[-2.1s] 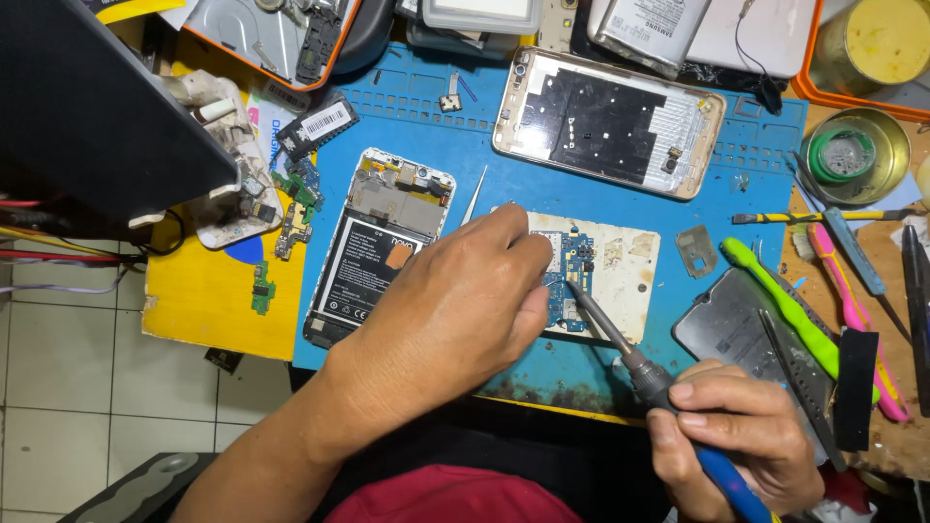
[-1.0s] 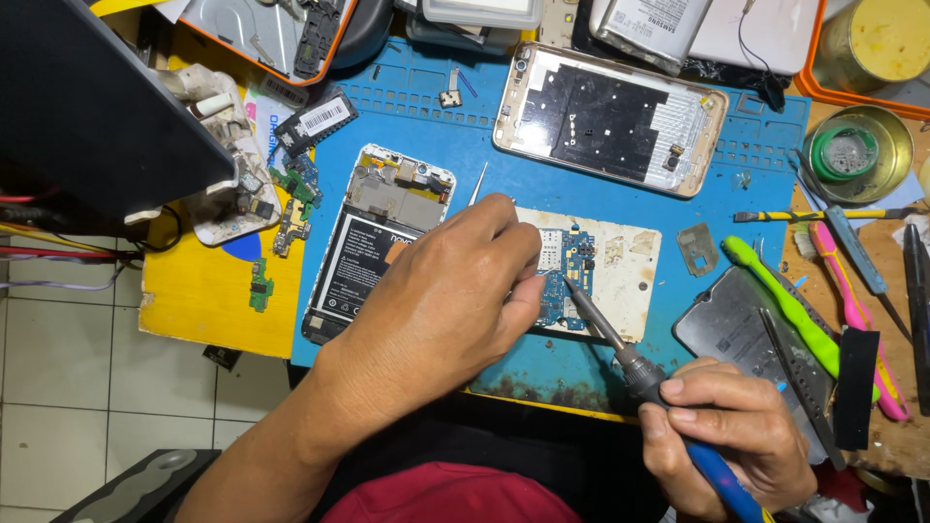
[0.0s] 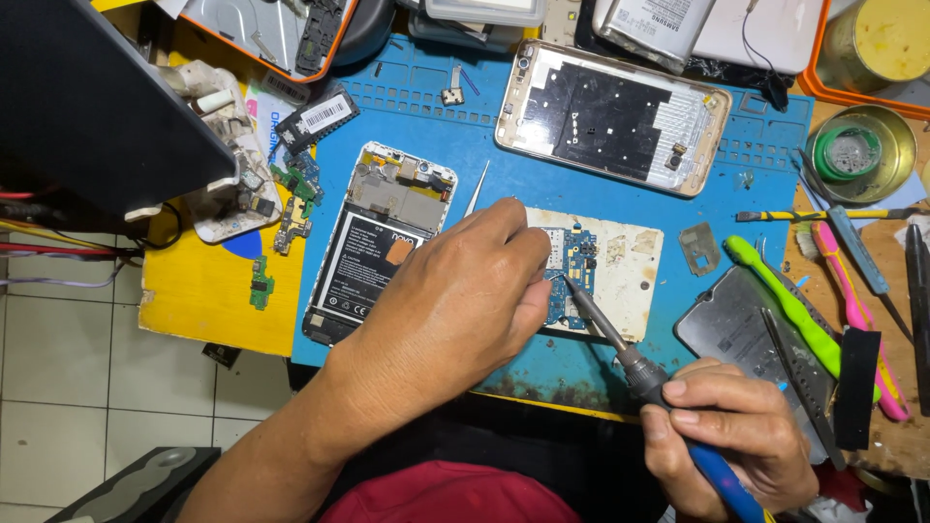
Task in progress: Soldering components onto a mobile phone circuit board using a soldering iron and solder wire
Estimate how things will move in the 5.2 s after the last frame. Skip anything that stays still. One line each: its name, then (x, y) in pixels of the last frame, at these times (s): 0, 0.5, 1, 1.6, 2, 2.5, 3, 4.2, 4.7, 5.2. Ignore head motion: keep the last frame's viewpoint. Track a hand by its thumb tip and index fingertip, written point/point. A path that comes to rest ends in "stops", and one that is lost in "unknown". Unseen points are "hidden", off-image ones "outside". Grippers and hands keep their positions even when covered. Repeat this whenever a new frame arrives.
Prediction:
blue-handled soldering iron: (650, 385) (764, 414) (798, 493) (787, 488) (773, 483) (825, 490) (815, 480) (901, 517) (929, 459) (923, 445)
red spool of solder wire: hidden (510, 342) hidden hidden hidden (560, 432) (488, 436) (487, 403) (493, 390) (492, 386)
left hand: (541, 286)/(522, 282) (562, 309)/(532, 326) (714, 365)/(723, 375) (700, 360)/(715, 367) (699, 362)/(711, 368) (634, 438)/(622, 425) (536, 442)/(533, 419) (532, 378)/(532, 382) (536, 364)/(533, 370) (535, 360)/(532, 368)
right hand: (650, 412)/(691, 422) (778, 447)/(821, 474) (784, 512)/outside (760, 501)/outside (745, 496)/outside (871, 516)/outside (856, 501)/(858, 510) outside outside outside

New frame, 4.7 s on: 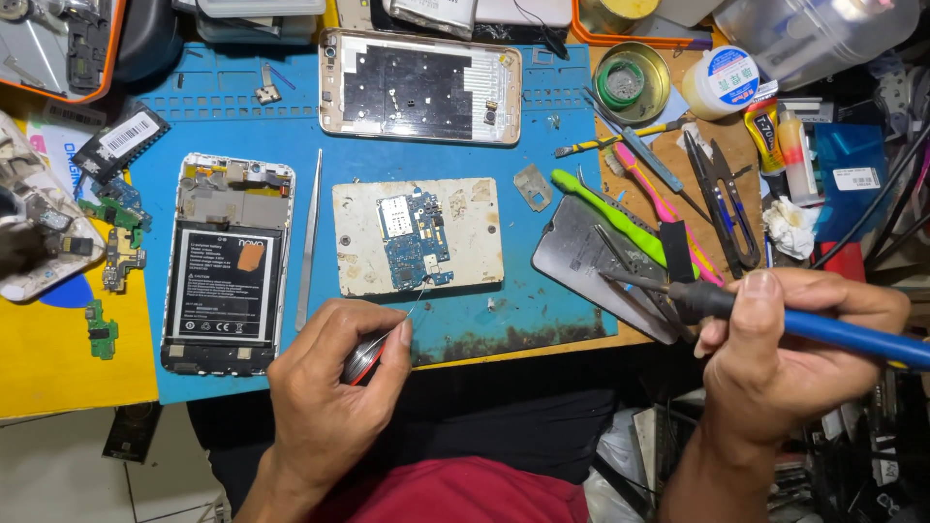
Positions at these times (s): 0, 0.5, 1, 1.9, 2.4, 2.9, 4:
blue-handled soldering iron: (719, 302) (711, 292) (711, 294) (800, 318) (804, 320) (774, 333) outside
left hand: (402, 323)/(400, 330) (401, 321)/(400, 328) (400, 321)/(398, 328) (397, 322)/(396, 332) (404, 320)/(403, 330) (398, 310)/(399, 319) (453, 289)/(452, 277)
right hand: (773, 276)/(809, 301) (763, 259)/(798, 287) (760, 256)/(796, 304) (853, 295)/(835, 310) (856, 315)/(840, 318) (810, 344)/(833, 342) outside

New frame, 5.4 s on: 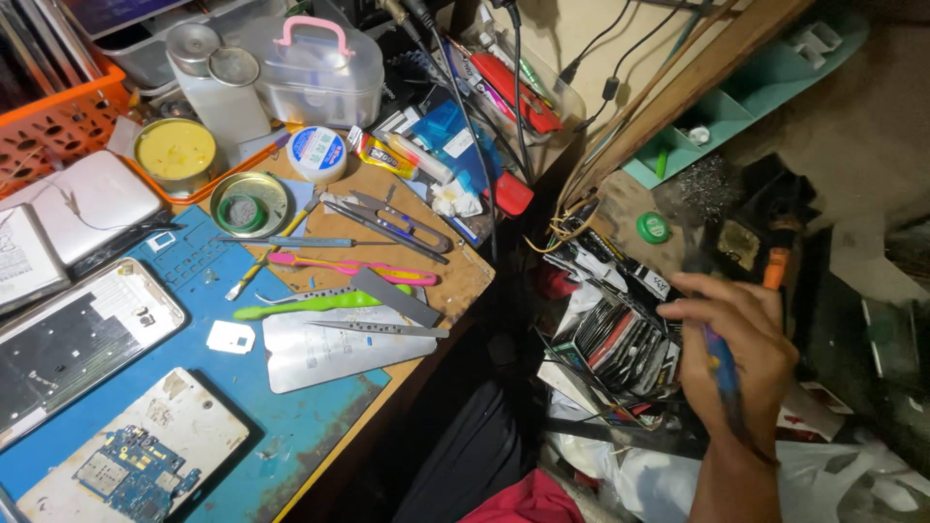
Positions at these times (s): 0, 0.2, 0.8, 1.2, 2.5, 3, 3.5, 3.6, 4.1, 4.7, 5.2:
blue-handled soldering iron: (709, 323) (679, 310) (516, 315) (498, 311) (706, 233) (616, 250) (555, 261) (381, 328) (298, 335) (236, 359) (232, 360)
left hand: (236, 476)/(234, 468) (208, 507)/(206, 502) outside outside (204, 522)/(199, 515) outside outside outside outside (79, 521)/outside (94, 516)/(73, 522)
right hand: (692, 308)/(661, 312) (692, 335)/(715, 317) (549, 338)/(559, 324) (529, 327)/(537, 316) (742, 215)/(725, 231) unknown

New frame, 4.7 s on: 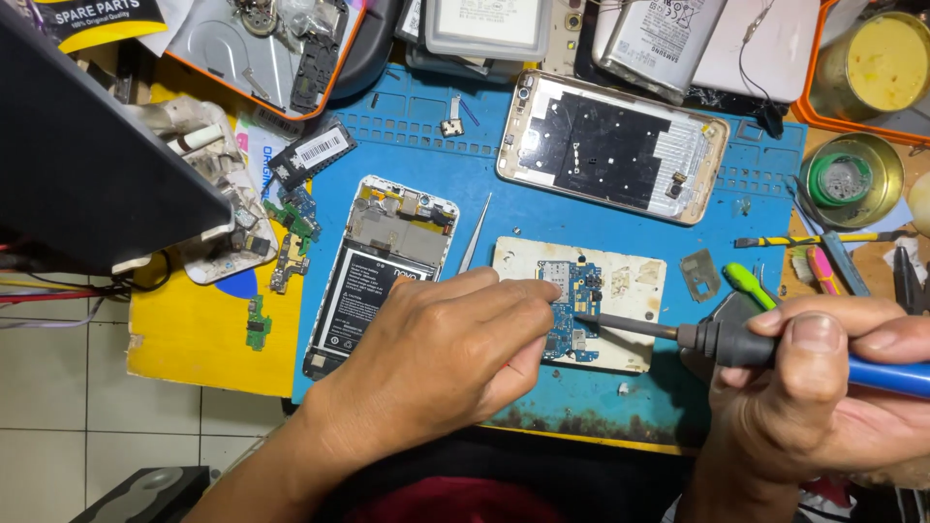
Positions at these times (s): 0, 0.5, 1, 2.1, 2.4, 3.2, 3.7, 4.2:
blue-handled soldering iron: (741, 344) (735, 339) (731, 341) (725, 339) stops
left hand: (529, 325)/(526, 333) (530, 329)/(531, 327) (530, 328)/(532, 325) (534, 329)/(533, 325) (538, 326)/(534, 326) (541, 326)/(541, 319) (539, 327)/(536, 323) (534, 330)/(547, 310)
right hand: (828, 313)/(870, 352) (813, 313)/(861, 344) (809, 318)/(859, 350) (801, 310)/(854, 346) (801, 311)/(847, 348) (796, 302)/(816, 346) (794, 305)/(827, 351) (797, 311)/(819, 355)

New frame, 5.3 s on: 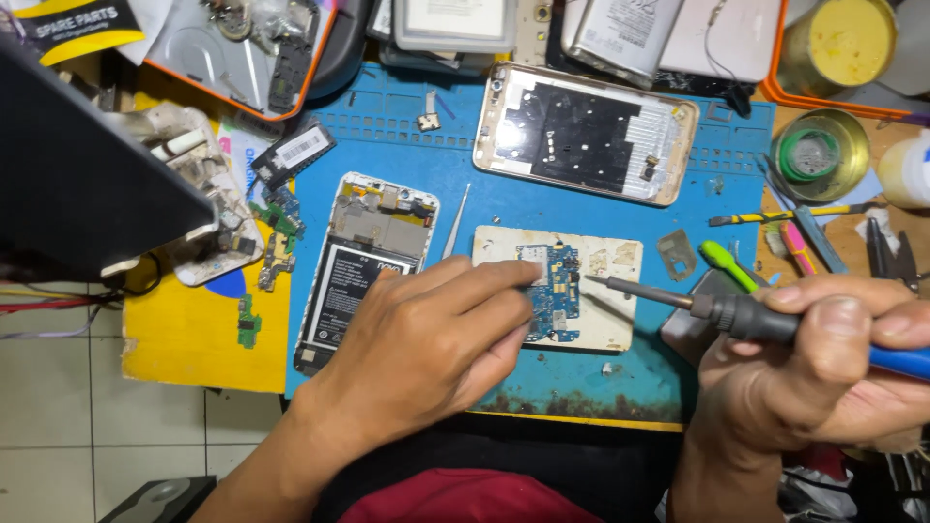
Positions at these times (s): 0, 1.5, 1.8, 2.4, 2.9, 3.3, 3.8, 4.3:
blue-handled soldering iron: (756, 320) outside outside (851, 437) (842, 445) (842, 452) (840, 444) (845, 442)
red spool of solder wire: hidden (646, 221) (597, 257) (583, 287) (541, 362) (541, 372) (555, 353) (563, 367)
small metal plate with square hole: (676, 254) (681, 244) (623, 296) (633, 297) (628, 362) (628, 362) (630, 341) (624, 349)
left hand: (516, 320)/(512, 325) (661, 225)/(677, 216) (612, 268)/(631, 272) (616, 292)/(635, 289) (592, 342)/(598, 354) (591, 342)/(593, 352) (594, 329)/(591, 341) (597, 336)/(594, 343)
right hand: (857, 307)/(890, 330) outside outside outside outside outside outside outside

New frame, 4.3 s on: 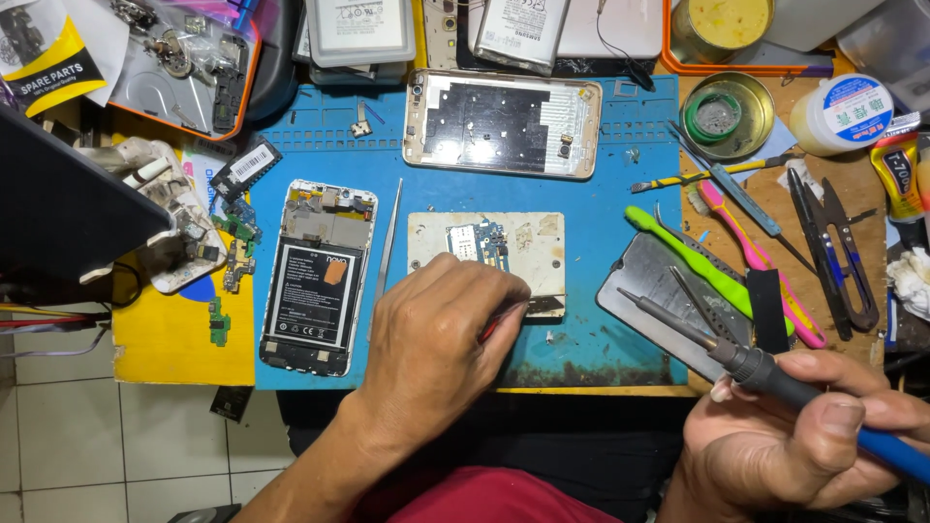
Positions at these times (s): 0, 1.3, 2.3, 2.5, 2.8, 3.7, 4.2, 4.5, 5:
blue-handled soldering iron: (766, 375) (725, 363) (712, 321) (688, 315) (673, 311) (719, 317) (712, 323) (713, 326) (646, 424)
red spool of solder wire: (490, 328) (486, 342) (483, 362) (492, 362) (491, 369) (484, 387) (463, 364) (458, 366) (444, 374)
small metal plate with square hole: (542, 305) (527, 296) (583, 349) (585, 353) (583, 354) (540, 340) (504, 317) (499, 318) hidden
left hand: (521, 297)/(515, 303) (514, 308)/(522, 293) (546, 348)/(569, 329) (556, 359)/(569, 338) (553, 362)/(558, 353) (522, 343)/(525, 345) (494, 317)/(493, 315) (496, 321)/(485, 319) (492, 342)/(477, 352)
right hand: (850, 408)/(857, 400) (794, 385)/(813, 385) (604, 371)/(615, 357) (602, 364)/(614, 346) (592, 354)/(608, 334) (619, 350)/(639, 343) (634, 365)/(647, 354) (678, 383)/(682, 366) (657, 433)/(692, 445)

